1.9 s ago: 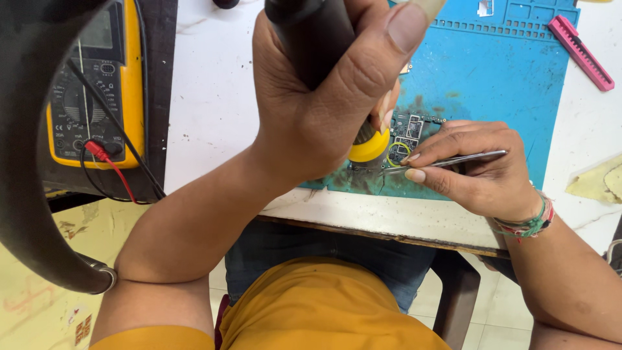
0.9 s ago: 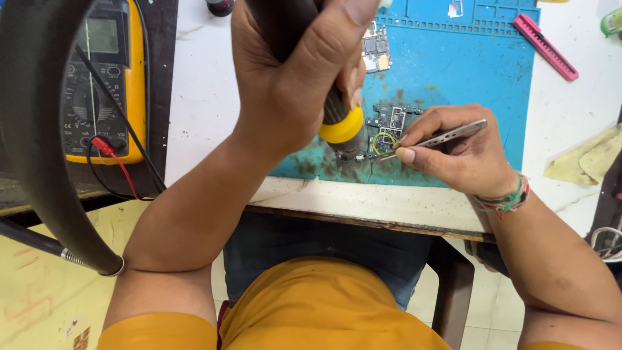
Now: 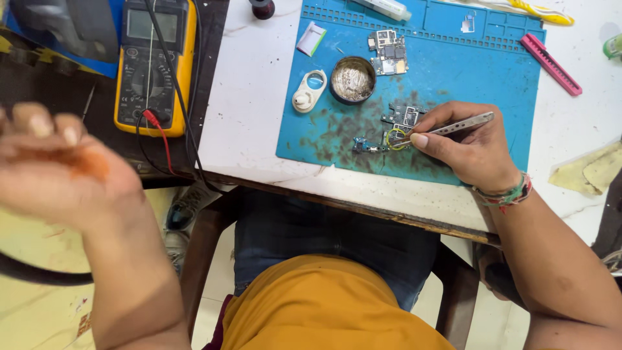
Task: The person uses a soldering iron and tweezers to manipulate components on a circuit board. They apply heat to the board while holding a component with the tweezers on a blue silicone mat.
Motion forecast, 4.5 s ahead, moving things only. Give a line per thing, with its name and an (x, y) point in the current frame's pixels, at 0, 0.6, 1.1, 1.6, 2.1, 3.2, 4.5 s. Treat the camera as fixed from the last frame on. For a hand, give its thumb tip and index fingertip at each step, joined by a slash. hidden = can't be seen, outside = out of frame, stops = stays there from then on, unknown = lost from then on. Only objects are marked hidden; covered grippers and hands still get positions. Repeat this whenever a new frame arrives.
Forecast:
black hot air gun with yellow collar: (145, 49) (61, 57) (103, 72) hidden hidden hidden hidden
metal tweezers: (442, 130) (445, 132) (436, 132) (432, 139) (428, 150) (424, 153) (424, 154)
left hand: outside/(5, 117) (43, 107)/(104, 95) (324, 160)/(324, 143) (344, 161)/(345, 134) (347, 166)/(344, 140) unknown
right hand: (417, 139)/(420, 134) (417, 141)/(418, 134) (410, 138)/(411, 131) (407, 147)/(408, 138) (402, 157)/(405, 148) (401, 161)/(402, 151) (401, 163)/(402, 153)

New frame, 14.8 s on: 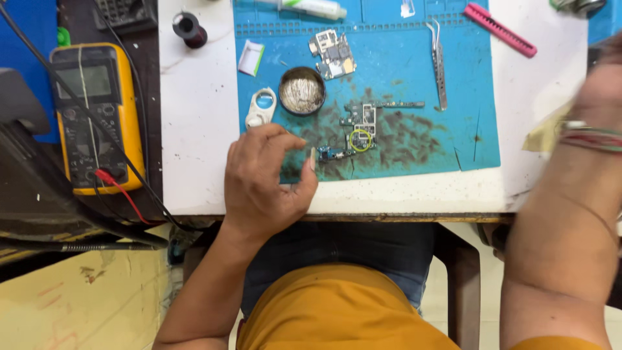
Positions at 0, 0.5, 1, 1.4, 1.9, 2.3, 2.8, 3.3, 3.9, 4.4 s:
metal tweezers: (438, 68) (438, 68) (438, 68) (438, 68) (438, 68) (438, 68) (436, 67) (345, 176) (290, 153) (294, 152)
green soldering iron: hidden hidden (599, 85) (432, 150) (425, 166) (470, 128) (468, 69) (385, 187) (417, 189) (391, 196)
left hand: (308, 163)/(297, 145) (311, 164)/(303, 148) (310, 170)/(304, 150) (313, 164)/(307, 144) (278, 136)/(242, 105) (294, 143)/(267, 112) (298, 160)/(284, 140) (320, 198)/(338, 166) (308, 156)/(300, 152) (311, 157)/(303, 151)

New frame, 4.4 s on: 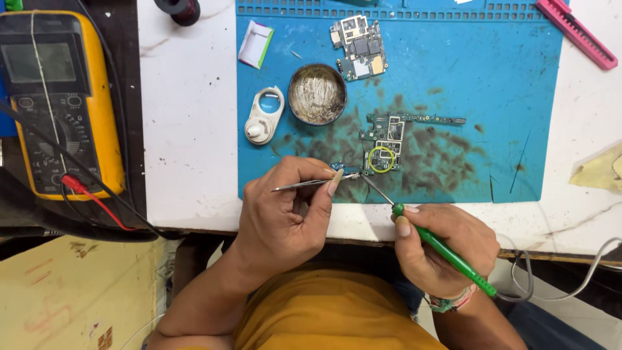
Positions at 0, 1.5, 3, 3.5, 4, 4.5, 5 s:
green soldering iron: (428, 236) (422, 238) (419, 235) (423, 236) (424, 247) (487, 249) (496, 244)
right hand: (405, 212)/(413, 208) (398, 214)/(406, 213) (397, 210)/(404, 209) (399, 211)/(406, 210) (401, 219)/(411, 222) (471, 223)/(481, 218) (481, 219)/(490, 220)

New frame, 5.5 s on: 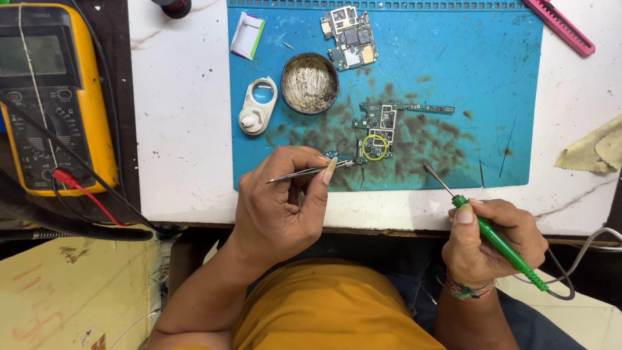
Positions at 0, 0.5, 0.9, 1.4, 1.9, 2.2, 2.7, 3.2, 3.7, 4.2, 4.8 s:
green soldering iron: (484, 227) (485, 226) (485, 227) (483, 229) (423, 216) (431, 134) (364, 115) (363, 121) (489, 184) (477, 231) (473, 231)
right hand: (469, 203)/(480, 204) (470, 202)/(481, 203) (470, 204)/(482, 204) (470, 206)/(477, 201) (411, 200)/(422, 191) (410, 117)/(416, 109) (340, 115)/(339, 99) (340, 115)/(339, 101) (467, 164)/(472, 157) (463, 210)/(474, 205) (458, 209)/(470, 205)

